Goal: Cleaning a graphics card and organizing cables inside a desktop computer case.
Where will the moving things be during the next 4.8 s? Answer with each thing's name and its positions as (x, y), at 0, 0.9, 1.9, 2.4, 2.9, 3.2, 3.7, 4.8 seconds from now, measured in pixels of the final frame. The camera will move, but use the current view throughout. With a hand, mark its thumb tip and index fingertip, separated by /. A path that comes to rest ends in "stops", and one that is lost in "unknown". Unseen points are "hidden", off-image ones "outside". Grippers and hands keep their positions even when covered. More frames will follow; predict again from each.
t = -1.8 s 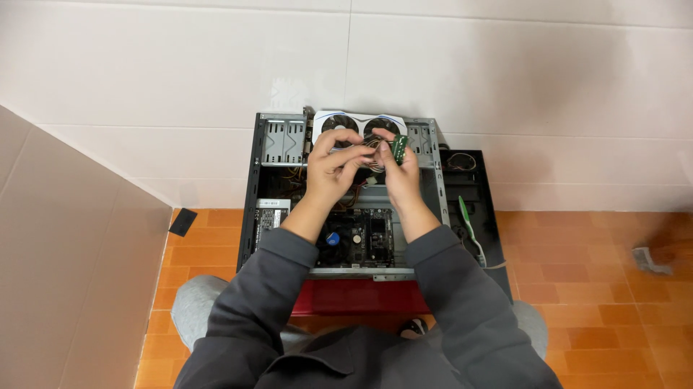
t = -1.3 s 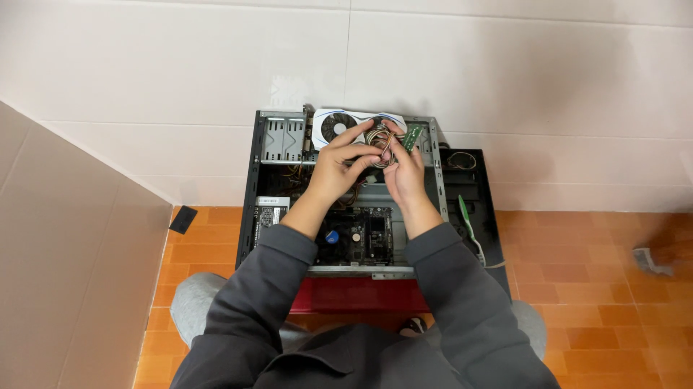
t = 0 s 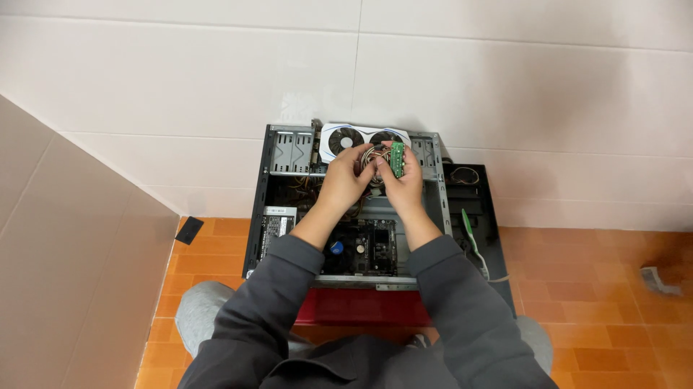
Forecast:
coiled multicolored cable bundle with small green circuit board: (379, 162) (381, 165) (370, 163) (362, 178) (367, 190) (366, 189) (366, 191) (381, 184)
left hand: (374, 166)/(373, 147) (360, 153)/(368, 157) (338, 145)/(349, 140) (325, 136)/(337, 134) (381, 165)/(382, 155) (380, 163)/(380, 154) (380, 160)/(376, 150) (387, 179)/(378, 166)
right hand: (379, 160)/(384, 142) (386, 157)/(396, 150) (395, 153)/(396, 155) (423, 145)/(416, 147) (381, 156)/(373, 147) (372, 165)/(368, 158) (372, 166)/(369, 158) (390, 156)/(385, 158)

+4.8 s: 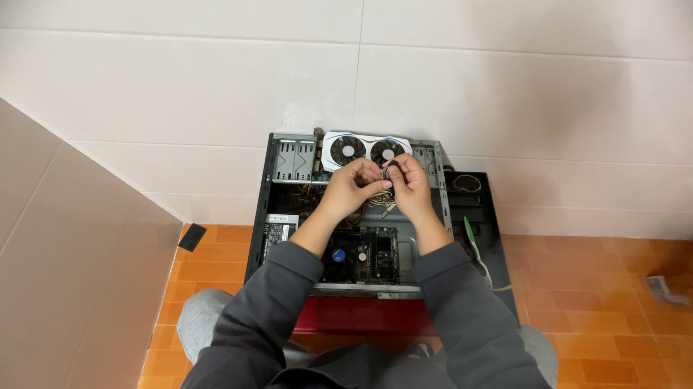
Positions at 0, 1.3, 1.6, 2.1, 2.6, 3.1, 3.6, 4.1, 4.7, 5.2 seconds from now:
coiled multicolored cable bundle with small green circuit board: (382, 192) (376, 194) (378, 194) (382, 194) (384, 183) (380, 179) (384, 177) (370, 167) (369, 154) (475, 147)
left hand: (388, 187)/(379, 175) (377, 175)/(365, 183) (384, 177)/(376, 172) (375, 179)/(383, 176) (376, 172)/(380, 168) (371, 168)/(376, 167) (369, 169)/(377, 169) (361, 164)/(370, 160) (362, 157)/(368, 158) (376, 169)/(388, 153)
right hand: (391, 165)/(386, 166) (380, 168)/(374, 164) (386, 164)/(378, 165) (390, 164)/(382, 165) (404, 156)/(393, 156) (429, 153)/(417, 154) (447, 152)/(436, 152) (395, 159)/(384, 152) (380, 161)/(385, 141) (484, 164)/(491, 139)

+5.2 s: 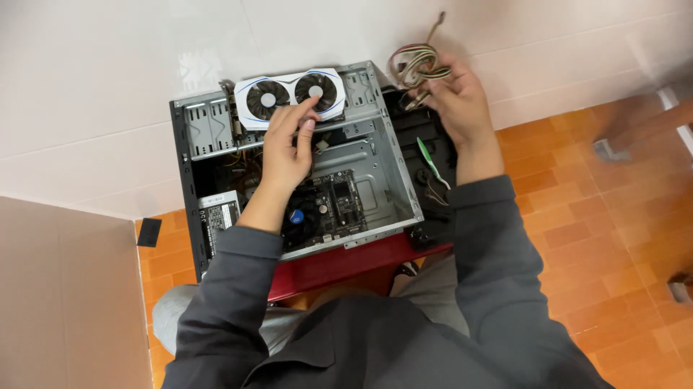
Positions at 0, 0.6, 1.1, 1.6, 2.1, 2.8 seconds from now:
coiled multicolored cable bundle with small green circuit board: (417, 68) (400, 97) (392, 96) (399, 97) (397, 98) (396, 103)
left hand: (311, 122)/(319, 100) (319, 127)/(330, 114) (324, 128)/(332, 122) (324, 127)/(333, 125) (324, 127)/(334, 125) (313, 128)/(323, 122)
right hand: (430, 85)/(433, 54) (408, 103)/(396, 90) (402, 105)/(394, 96) (413, 108)/(413, 85) (411, 118)/(410, 101) (430, 125)/(433, 116)

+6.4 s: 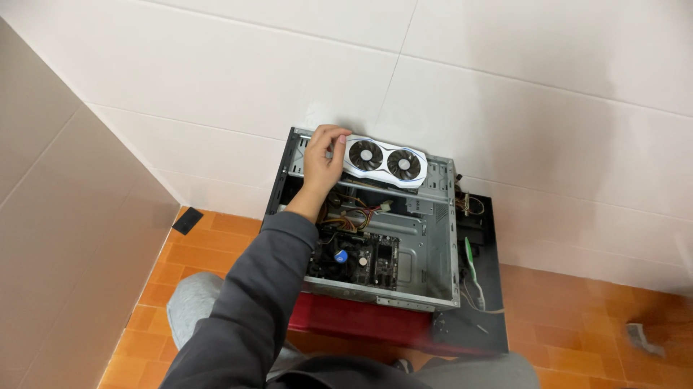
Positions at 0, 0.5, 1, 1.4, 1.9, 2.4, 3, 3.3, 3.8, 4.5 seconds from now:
green and white toothbrush: (473, 271) (473, 271) (473, 271) (473, 271) (481, 273) (501, 253) (457, 152) (456, 158) (460, 150) (449, 158)
left hand: (343, 136)/(351, 134) (345, 137)/(354, 135) (346, 141)/(355, 138) (348, 148)/(352, 144) (361, 145)/(339, 167) (372, 147)/(348, 166) (384, 182)/(374, 132) (380, 188)/(375, 132) (375, 188)/(372, 138) (400, 187)/(410, 173)
right hand: (680, 277)/(664, 277) (654, 273)/(642, 280) (651, 271)/(638, 291) (581, 272)/(574, 269) (488, 263)/(491, 266) (497, 248)/(503, 253) (475, 136)/(473, 134) (476, 141)/(478, 140) (484, 141)/(470, 142) (469, 145)/(456, 151)

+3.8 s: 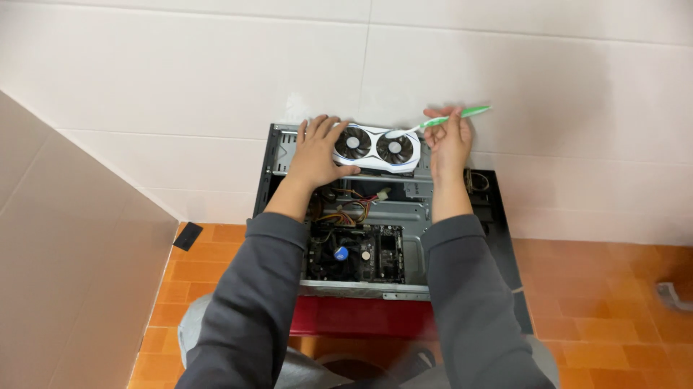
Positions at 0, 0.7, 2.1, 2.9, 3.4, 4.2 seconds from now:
green and white toothbrush: (437, 121) (429, 131) (440, 128) (434, 129) (435, 132) (434, 136)
left hand: (357, 174)/(347, 122) (383, 169)/(392, 153) (380, 170)/(389, 160) stops
right hand: (463, 107)/(449, 111) (449, 114)/(437, 123) (466, 113)/(453, 120) (459, 113)/(446, 122) stops

